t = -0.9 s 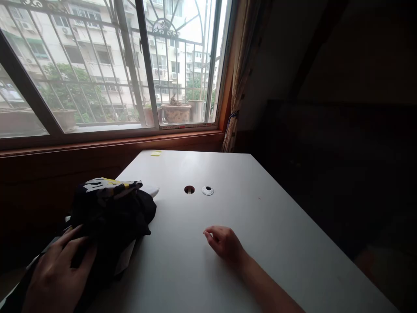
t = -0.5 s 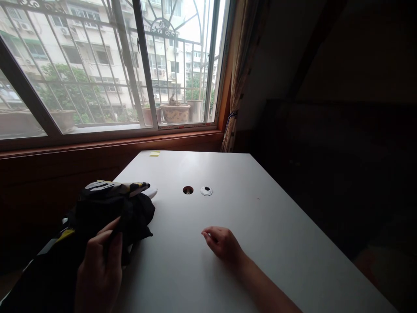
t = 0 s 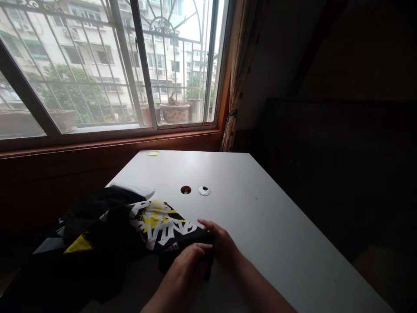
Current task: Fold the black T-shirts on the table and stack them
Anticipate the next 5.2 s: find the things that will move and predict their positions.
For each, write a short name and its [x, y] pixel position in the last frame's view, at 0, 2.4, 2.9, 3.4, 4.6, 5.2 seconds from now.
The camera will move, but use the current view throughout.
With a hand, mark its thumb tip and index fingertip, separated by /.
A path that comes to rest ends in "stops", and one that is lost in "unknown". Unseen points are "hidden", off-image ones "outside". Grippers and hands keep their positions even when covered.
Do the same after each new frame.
black T-shirt with white "Life" print and yellow graphic: [140, 233] [252, 228] [218, 258] [207, 234] [216, 238] [207, 261]
left hand: [205, 262]/[212, 254] [200, 238]/[202, 234] unknown
right hand: [202, 240]/[198, 223] [269, 221]/[269, 218] [304, 196]/[295, 200] [287, 166]/[280, 167] [295, 250]/[291, 244] [269, 245]/[263, 242]

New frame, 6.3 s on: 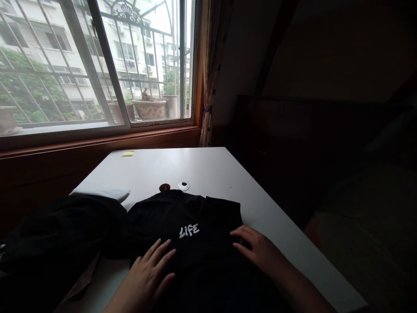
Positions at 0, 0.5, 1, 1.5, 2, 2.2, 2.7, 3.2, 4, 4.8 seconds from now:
black T-shirt with white "Life" print and yellow graphic: [190, 259] [190, 260] [190, 256] [191, 253] [194, 249] [193, 249] [193, 251] [193, 251] [192, 259] [192, 260]
right hand: [237, 245]/[230, 236] [213, 215]/[209, 199] [224, 199]/[220, 190] [239, 184]/[241, 177] [257, 200]/[260, 193] [262, 203]/[263, 197] [207, 211]/[203, 202] [208, 225]/[205, 212] outside [238, 278]/[242, 280]

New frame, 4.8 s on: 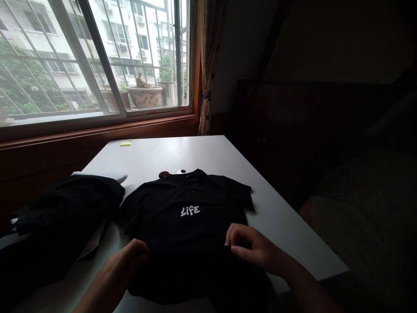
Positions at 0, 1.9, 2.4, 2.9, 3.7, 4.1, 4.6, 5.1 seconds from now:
right hand: [233, 249]/[236, 250] [259, 311]/[252, 304] [229, 238]/[223, 235] [205, 194]/[205, 184] [223, 182]/[221, 176] [209, 174]/[208, 172] [203, 174]/[203, 171] [200, 181]/[199, 176]

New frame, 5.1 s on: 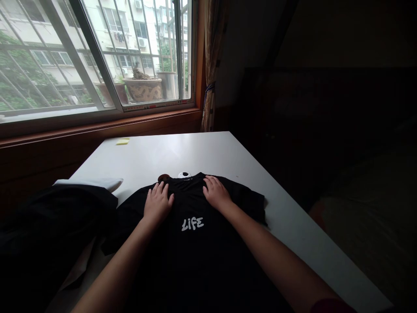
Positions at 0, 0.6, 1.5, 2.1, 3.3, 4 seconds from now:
left hand: [171, 195]/[167, 185] [169, 193]/[164, 182] [252, 224]/[247, 205] [262, 243]/[263, 222] [160, 198]/[158, 184] [171, 199]/[167, 187]
right hand: [204, 187]/[203, 180] [234, 191]/[230, 184] [252, 187]/[251, 185] [259, 189]/[256, 190] [205, 193]/[208, 182] [209, 193]/[211, 183]

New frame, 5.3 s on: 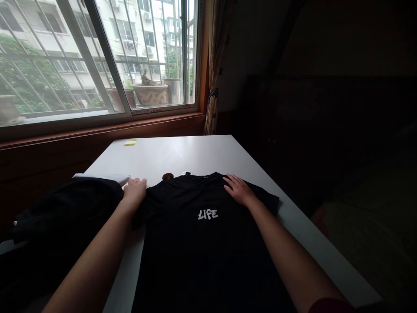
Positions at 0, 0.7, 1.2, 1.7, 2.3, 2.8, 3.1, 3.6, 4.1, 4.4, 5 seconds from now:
left hand: [142, 187]/[145, 186] [167, 192]/[161, 182] [158, 192]/[154, 182] [152, 192]/[149, 180] [184, 186]/[177, 177] [181, 187]/[174, 177] [189, 187]/[187, 179] [189, 185]/[185, 176] [189, 186]/[185, 176] [189, 186]/[185, 176] [192, 186]/[188, 177]
right hand: [225, 187]/[223, 178] [225, 186]/[224, 178] [232, 185]/[230, 177] [225, 190]/[223, 182] [200, 187]/[205, 176] [203, 188]/[205, 177] [198, 186]/[199, 177] stops

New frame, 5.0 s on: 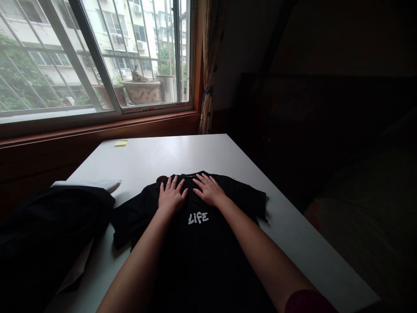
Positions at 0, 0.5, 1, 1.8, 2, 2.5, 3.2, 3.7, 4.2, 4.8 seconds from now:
left hand: [188, 189]/[184, 180] [187, 189]/[183, 179] [186, 190]/[181, 179] [226, 211]/[230, 205] [251, 230]/[253, 214] [256, 235]/[258, 220] [256, 234]/[259, 217] [255, 234]/[263, 222] [244, 220]/[253, 215] [169, 203]/[162, 191]

